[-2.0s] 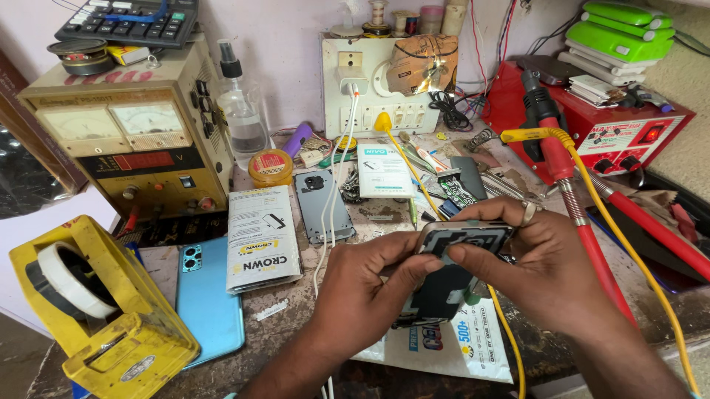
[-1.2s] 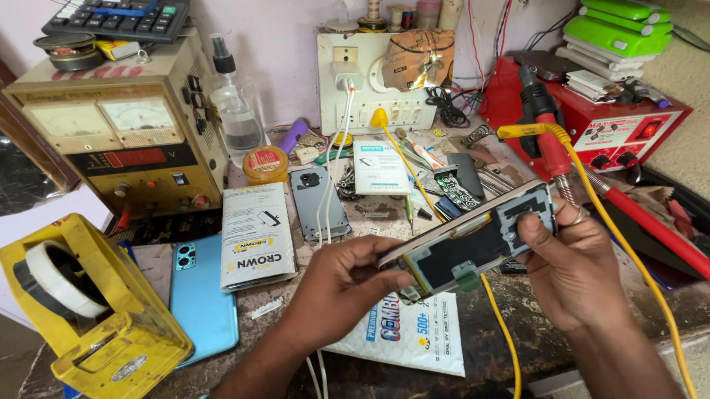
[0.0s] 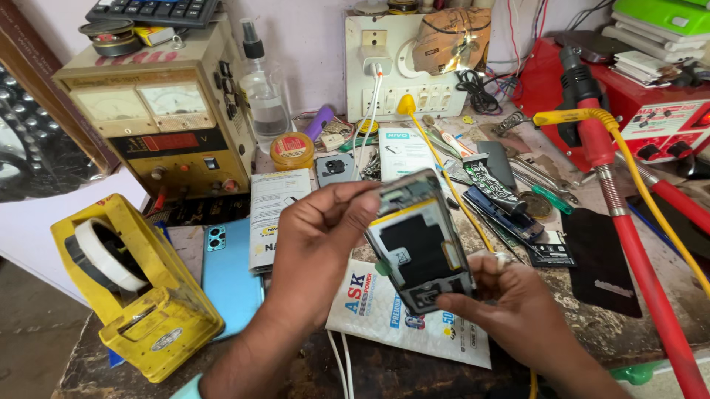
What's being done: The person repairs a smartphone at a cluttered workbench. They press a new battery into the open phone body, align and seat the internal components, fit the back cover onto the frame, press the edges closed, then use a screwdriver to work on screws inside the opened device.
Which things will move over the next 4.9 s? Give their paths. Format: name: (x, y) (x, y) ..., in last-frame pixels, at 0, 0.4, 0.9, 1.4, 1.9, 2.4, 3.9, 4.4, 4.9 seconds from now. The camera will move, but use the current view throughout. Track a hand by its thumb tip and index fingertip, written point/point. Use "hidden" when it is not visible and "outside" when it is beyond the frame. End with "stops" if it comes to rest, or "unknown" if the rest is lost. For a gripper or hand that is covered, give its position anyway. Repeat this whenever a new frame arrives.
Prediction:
smartphone with open back: (417, 243) (462, 280) (467, 308) (475, 327) (488, 328) (487, 330) (448, 252) (471, 229) (443, 290)
left hand: (373, 203)/(383, 191) (445, 278)/(445, 253) (459, 320)/(459, 292) (464, 336)/(462, 310) (446, 342)/(452, 312) (445, 338)/(449, 307) (421, 216)/(436, 190) (434, 240)/(443, 199) (398, 304)/(400, 280)
right hand: (447, 306)/(447, 284) (509, 286)/(518, 249) (518, 315)/(532, 287) (510, 336)/(522, 309) (526, 334)/(531, 303) (525, 339)/(533, 303) (462, 218)/(463, 193) (504, 191)/(506, 172) (513, 308)/(504, 276)

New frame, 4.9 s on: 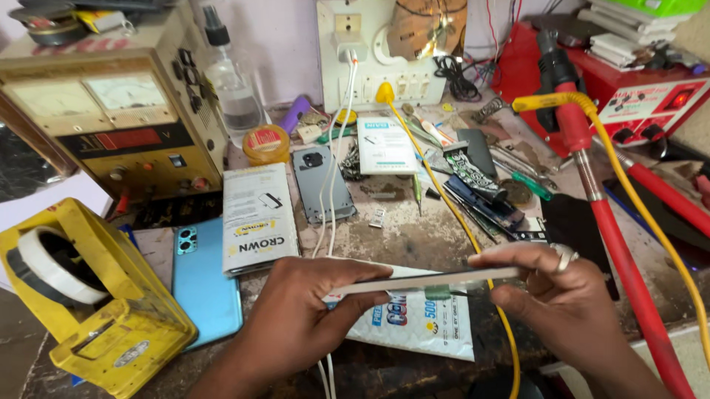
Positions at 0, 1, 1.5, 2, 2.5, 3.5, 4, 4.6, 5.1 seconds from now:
smartphone with open back: (427, 282) (431, 322) (423, 316) (431, 313) (432, 314) (422, 288) (429, 248) (424, 260) (409, 263)
left hand: (382, 299)/(384, 275) (410, 347)/(406, 323) (400, 352)/(393, 311) (401, 334)/(397, 310) (389, 334)/(380, 319) (360, 301)/(362, 273) (383, 259)/(386, 235) (382, 252)/(380, 225) (372, 240)/(357, 203)
right hand: (497, 296)/(487, 264) (467, 331)/(470, 313) (465, 329)/(469, 307) (475, 319)/(480, 304) (478, 318)/(484, 306) (496, 280)/(483, 269) (507, 257)/(497, 243) (475, 310)/(480, 256) (468, 344)/(506, 236)

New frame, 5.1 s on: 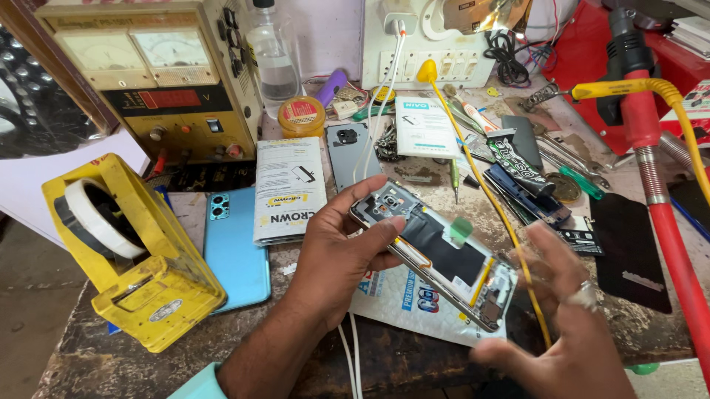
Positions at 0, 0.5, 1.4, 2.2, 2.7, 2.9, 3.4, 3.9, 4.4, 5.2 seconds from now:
smartphone with open back: (435, 250) (458, 261) (451, 284) (431, 291) (446, 286) (438, 283) (425, 274) (441, 285) (453, 291) (474, 288)
left hand: (399, 224)/(386, 184) (411, 283)/(404, 223) (420, 287)/(416, 264) (401, 289)/(399, 271) (401, 284)/(400, 261) (405, 283)/(408, 261) (412, 285)/(413, 262) (431, 305)/(447, 269) (438, 304)/(457, 286) (448, 306)/(464, 275)
right hand: (488, 338)/(540, 232) (513, 288)/(519, 267) (469, 309)/(479, 266) (515, 316)/(513, 290) (495, 297)/(501, 276) (468, 307)/(480, 267) (455, 290)/(453, 265) (500, 296)/(507, 281) (494, 296)/(498, 279) (513, 305)/(533, 256)

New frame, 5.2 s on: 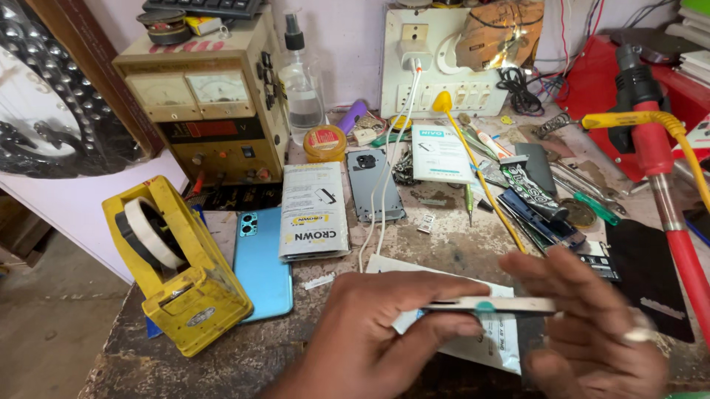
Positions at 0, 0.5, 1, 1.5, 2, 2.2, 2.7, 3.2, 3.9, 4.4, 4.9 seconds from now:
smartphone with open back: (488, 307) (516, 327) (517, 321) (508, 301) (503, 282) (506, 283) (506, 287) (491, 277) (489, 266) (468, 261) (483, 267)
left hand: (462, 325)/(478, 295) (496, 335)/(508, 300) (490, 346)/(497, 289) (483, 319)/(488, 268) (479, 295)/(488, 255) (488, 287)/(504, 262) (484, 287)/(495, 264) (471, 276)/(481, 241) (495, 281)/(505, 253) (423, 259)/(426, 203) (442, 263)/(449, 244)
right hand: (530, 328)/(549, 279) (546, 338)/(558, 304) (547, 334)/(557, 300) (545, 319)/(552, 274) (546, 293)/(544, 262) (548, 293)/(544, 260) (533, 297)/(536, 260) (530, 279)/(531, 245) (527, 274)/(535, 231) (507, 296)/(515, 276) (529, 294)/(538, 268)

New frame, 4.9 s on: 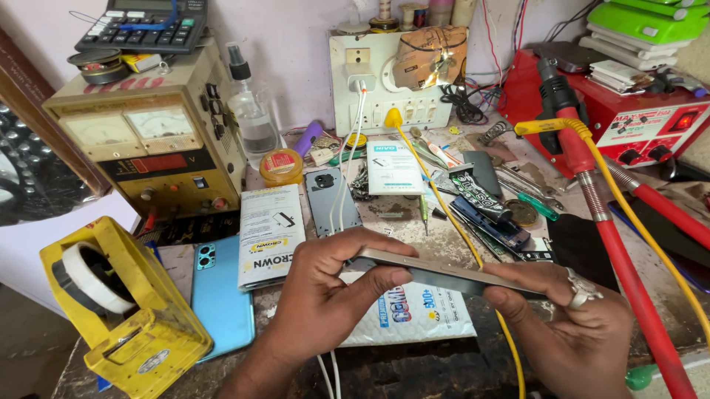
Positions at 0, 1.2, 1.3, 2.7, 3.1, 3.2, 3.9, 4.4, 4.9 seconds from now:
smartphone with open back: (444, 275) (432, 274) (437, 275) (463, 319) (460, 315) (464, 318) (447, 302) (460, 303) (441, 259)
left hand: (404, 275)/(409, 256) (370, 270)/(372, 252) (382, 273)/(382, 251) (449, 334)/(454, 299) (449, 332)/(452, 297) (454, 335)/(458, 301) (431, 321)/(438, 290) (457, 329)/(458, 274) (391, 282)/(389, 267)
right hand: (491, 295)/(496, 269) (519, 290)/(513, 267) (521, 288)/(516, 267) (481, 323)/(482, 292) (473, 326)/(479, 289) (477, 329)/(482, 293) (485, 313)/(491, 284) (480, 312)/(484, 283) (538, 258)/(523, 245)

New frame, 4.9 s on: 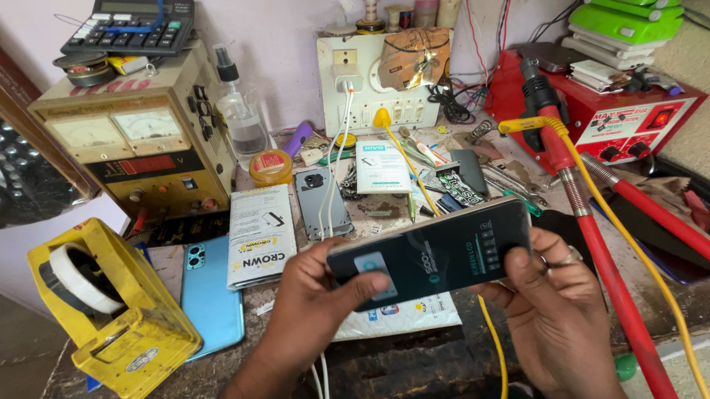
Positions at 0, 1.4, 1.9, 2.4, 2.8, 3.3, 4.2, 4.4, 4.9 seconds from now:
smartphone with open back: (430, 256) (441, 280) (446, 272) (437, 280) (453, 289) (419, 277) (424, 319) (424, 319) (423, 326)
white Combo plastic packet: (386, 314) (386, 314) (386, 314) (386, 314) (386, 314) (422, 326) (405, 349) stops
left hand: (381, 280)/(379, 265) (406, 291)/(413, 266) (412, 275)/(424, 251) (400, 255)/(417, 243) (389, 241)/(416, 219) (414, 360)/(407, 284) (373, 367)/(362, 265) (382, 350)/(373, 284) (385, 360)/(368, 293)
right hand: (524, 254)/(509, 241) (451, 304)/(445, 278) (451, 300)/(443, 280) (447, 328)/(452, 255) (506, 366)/(450, 271) (465, 338)/(468, 266) (460, 370)/(484, 293) (467, 380)/(478, 289) (486, 385)/(478, 293)

